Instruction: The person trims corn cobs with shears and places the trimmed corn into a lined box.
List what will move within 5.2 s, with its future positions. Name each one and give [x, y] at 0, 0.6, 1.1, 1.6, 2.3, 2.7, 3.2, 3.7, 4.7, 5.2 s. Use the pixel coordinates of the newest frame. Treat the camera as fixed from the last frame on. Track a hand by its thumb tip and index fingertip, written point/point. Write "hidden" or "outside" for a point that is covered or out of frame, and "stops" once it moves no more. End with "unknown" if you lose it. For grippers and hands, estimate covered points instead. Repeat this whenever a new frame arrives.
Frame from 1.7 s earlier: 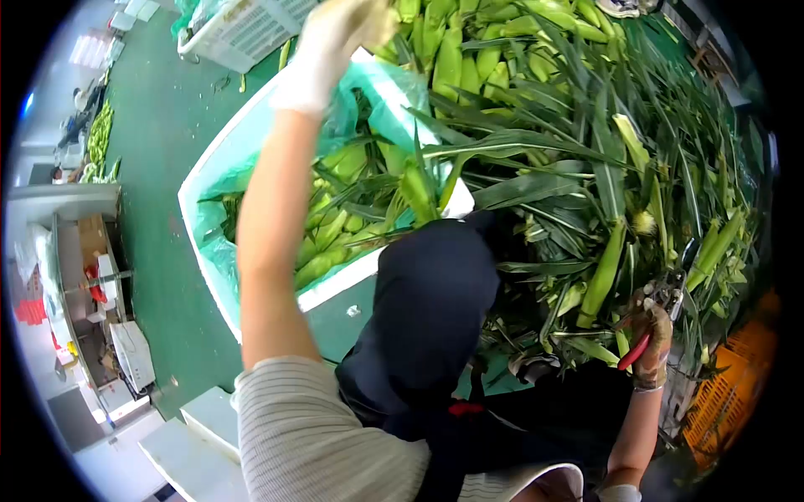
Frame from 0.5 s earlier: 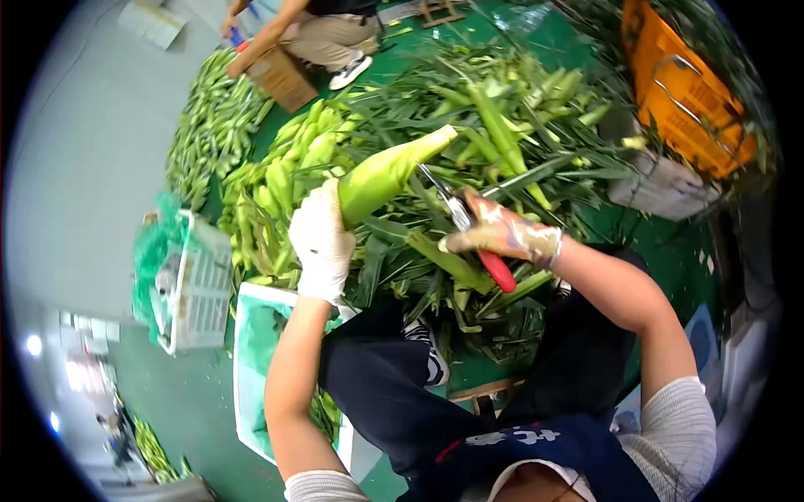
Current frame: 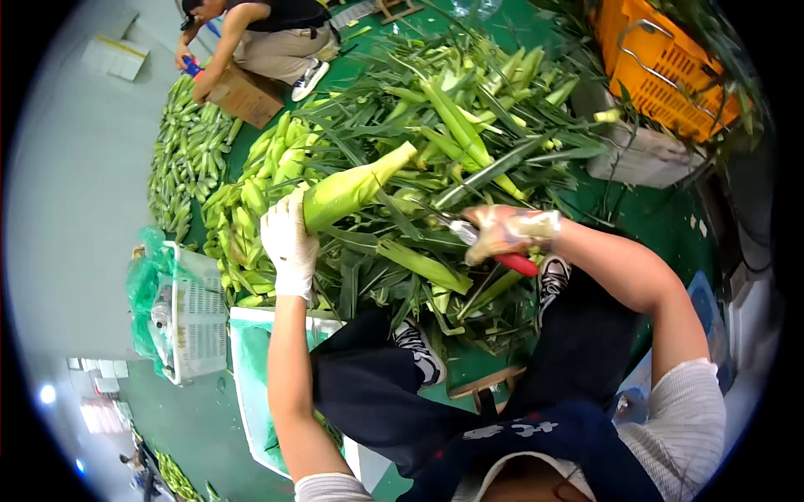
red-handled pruning shears: [471, 235] [423, 235] [438, 186] [466, 117] [416, 219] [417, 144] [414, 251] [413, 240] [472, 184] [481, 99]
green corn cob in husk: [342, 196] [355, 204] [344, 197] [299, 261] [369, 257] [356, 293] [318, 273] [361, 285] [340, 291] [241, 209]
left hand: [302, 222]/[301, 189] [316, 211]/[324, 198] [261, 208]/[271, 206] [218, 243]/[244, 236] [357, 204]/[361, 211] [354, 255]/[362, 241] [266, 222]/[295, 224] [382, 250]/[376, 248] [355, 266]/[358, 260] [217, 231]/[222, 216]
right hand: [468, 257]/[469, 233] [442, 233]/[437, 208] [415, 192]/[428, 180] [453, 130]/[485, 104] [402, 250]/[420, 202] [403, 156]/[416, 148] [404, 301]/[404, 262] [401, 267]/[410, 242] [456, 197]/[472, 210] [464, 109]/[486, 78]

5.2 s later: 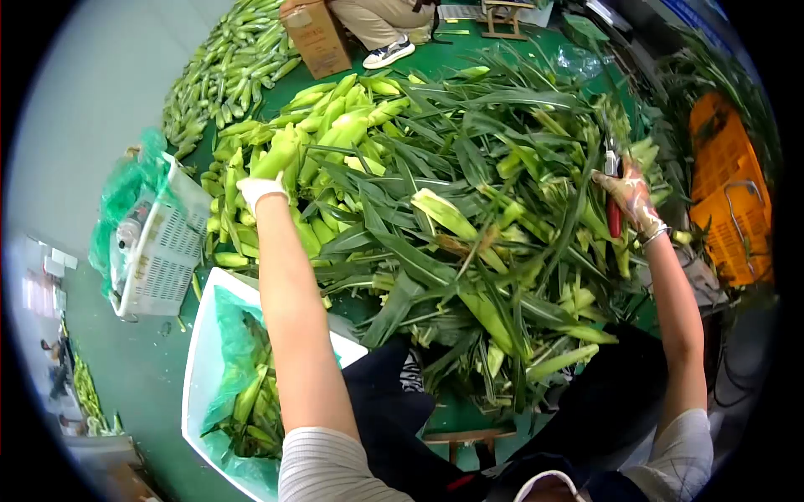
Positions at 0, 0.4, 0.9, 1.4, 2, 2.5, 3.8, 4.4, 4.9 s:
red-handled pruning shears: [613, 176] [512, 315] [539, 316] [560, 299] [538, 323] [587, 307] [676, 217] [572, 252] [587, 195]
green corn cob in husk: hidden hidden [303, 333] [285, 348] [300, 225] [496, 259] [477, 259] [490, 246] [394, 225]
left hand: [237, 170]/[249, 155] [195, 231]/[207, 226] [297, 337]/[291, 337] [280, 346]/[277, 343] [301, 260]/[268, 219] [484, 269]/[513, 232] [426, 206]/[460, 223] [516, 249]/[499, 212] [421, 222]/[389, 185]
right hand: [598, 178]/[623, 157] [518, 322]/[517, 296] [531, 327]/[525, 295] [574, 329]/[569, 269] [524, 356]/[549, 287] [573, 315]/[549, 291] [651, 220]/[656, 187] [552, 264]/[574, 234] [590, 198]/[616, 183]

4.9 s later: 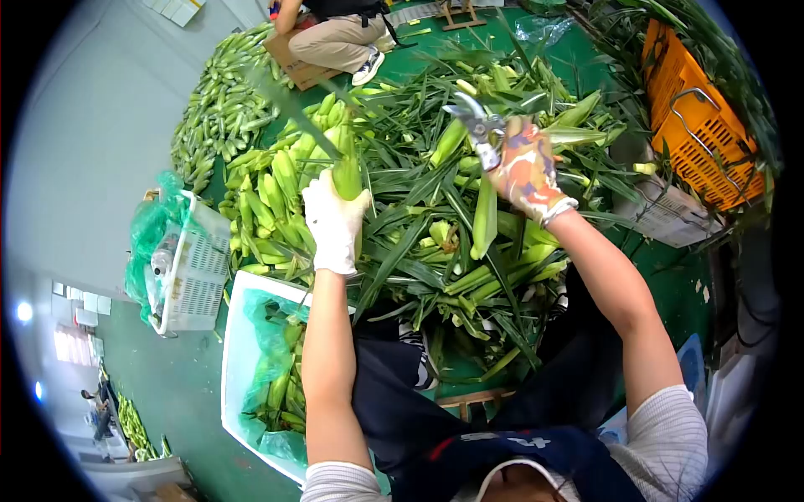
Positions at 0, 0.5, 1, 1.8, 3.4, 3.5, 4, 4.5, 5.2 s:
red-handled pruning shears: [484, 144] [439, 220] [446, 221] [497, 232] [482, 212] [479, 210] [477, 194] [449, 238] [442, 249]
green corn cob in husk: [344, 201] [377, 223] [384, 227] [416, 253] hidden hidden hidden hidden hidden
green corn cob in husk: hidden hidden hidden hidden hidden hidden [301, 406] [283, 369] [366, 224]
left hand: [363, 195]/[335, 174] [398, 219]/[385, 188] [407, 221]/[397, 193] [419, 254]/[444, 235] [254, 150]/[262, 147] [248, 172]/[258, 167] [308, 408]/[309, 409] [294, 392]/[279, 382] [362, 246]/[353, 218]
right hand: [485, 146]/[510, 128] [442, 226]/[462, 204] [444, 224]/[467, 207] [492, 261]/[483, 233] [480, 225]/[478, 198] [471, 227]/[467, 191] [482, 204]/[470, 173] [444, 259]/[432, 210] [432, 272]/[443, 247]

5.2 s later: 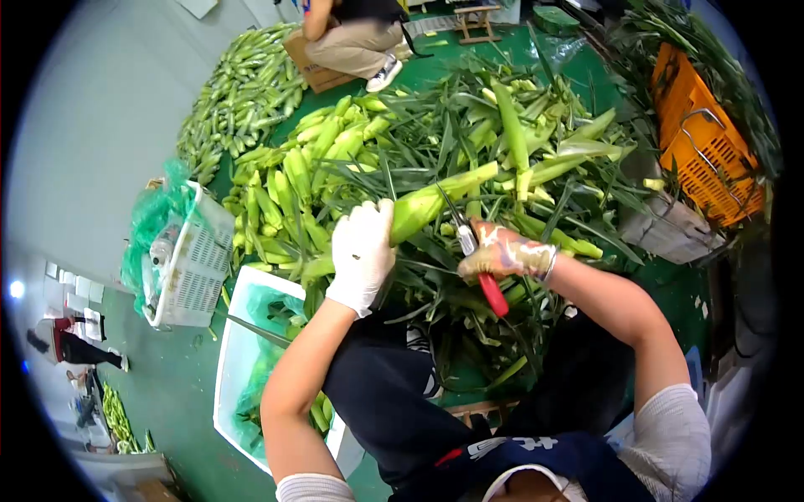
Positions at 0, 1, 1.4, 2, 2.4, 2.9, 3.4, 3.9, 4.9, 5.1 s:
red-handled pruning shears: [471, 248] [473, 240] [507, 206] [476, 245] [485, 256] [537, 255] [530, 268] [511, 223] [503, 246] [499, 254]
green corn cob in husk: [396, 220] [403, 215] [406, 214] [424, 217] [410, 240] [450, 277] [437, 256] [394, 244] hidden hidden
left hand: [389, 242]/[384, 212] [349, 175]/[375, 184] [298, 200]/[326, 182] [379, 166]/[393, 174] [430, 224]/[422, 203] [483, 269]/[482, 271] [459, 216]/[459, 217] [383, 184]/[393, 197] [291, 341]/[285, 328] [285, 338]/[275, 325]
right hand: [462, 271]/[471, 248] [482, 248]/[489, 217] [482, 207]/[489, 197] [455, 266]/[471, 226] [477, 285]/[483, 248] [534, 287]/[525, 264] [514, 297]/[513, 267] [488, 235]/[495, 237] [492, 257]/[496, 258] [486, 262]/[490, 254]

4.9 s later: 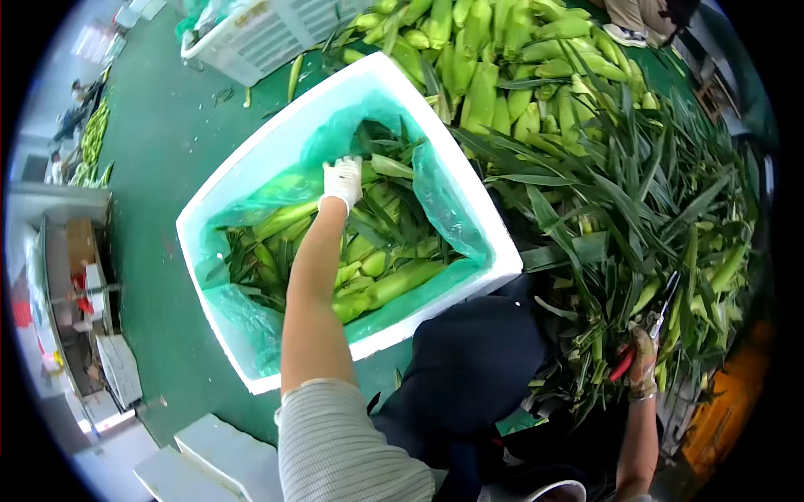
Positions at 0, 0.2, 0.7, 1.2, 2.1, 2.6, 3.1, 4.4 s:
red-handled pruning shears: [651, 329] [649, 337] [637, 371] [733, 381] [695, 344] [686, 374] [696, 359] [676, 345]
green corn cob in husk: [367, 169] [364, 170] [644, 86] [747, 335] [729, 216] [751, 314] [729, 284] [701, 308]
left hand: [353, 181]/[358, 160] [356, 178]/[355, 154] outside [766, 328]/[765, 296] [753, 133]/[754, 165] unknown
right hand: [638, 327]/[634, 325] [637, 331]/[641, 324] [618, 390]/[660, 343] [726, 394]/[715, 385] [684, 357]/[705, 340] [697, 363]/[685, 359] [683, 364]/[691, 353] [664, 358]/[681, 331]

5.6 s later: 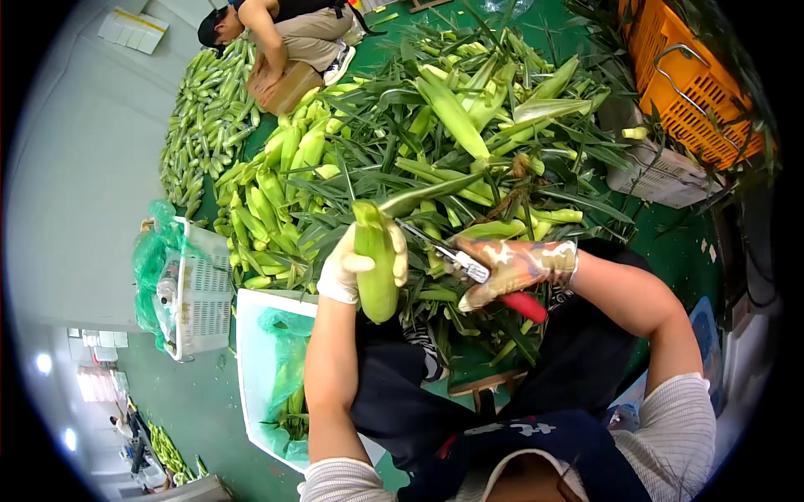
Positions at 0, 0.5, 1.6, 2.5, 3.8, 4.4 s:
red-handled pruning shears: [475, 267] [485, 192] [452, 234] [473, 220] [482, 223] [451, 238]
green corn cob in husk: [374, 261] [286, 206] hidden hidden hidden hidden
left hand: [370, 265]/[399, 243] [254, 196]/[264, 193] [355, 369]/[341, 368] [340, 398]/[333, 395] [331, 357]/[317, 360] [343, 346]/[333, 356]
right hand: [465, 306]/[461, 269] [464, 217]/[473, 210] [442, 255]/[459, 222] [469, 236]/[466, 211] [478, 243]/[476, 207] [446, 263]/[465, 221]

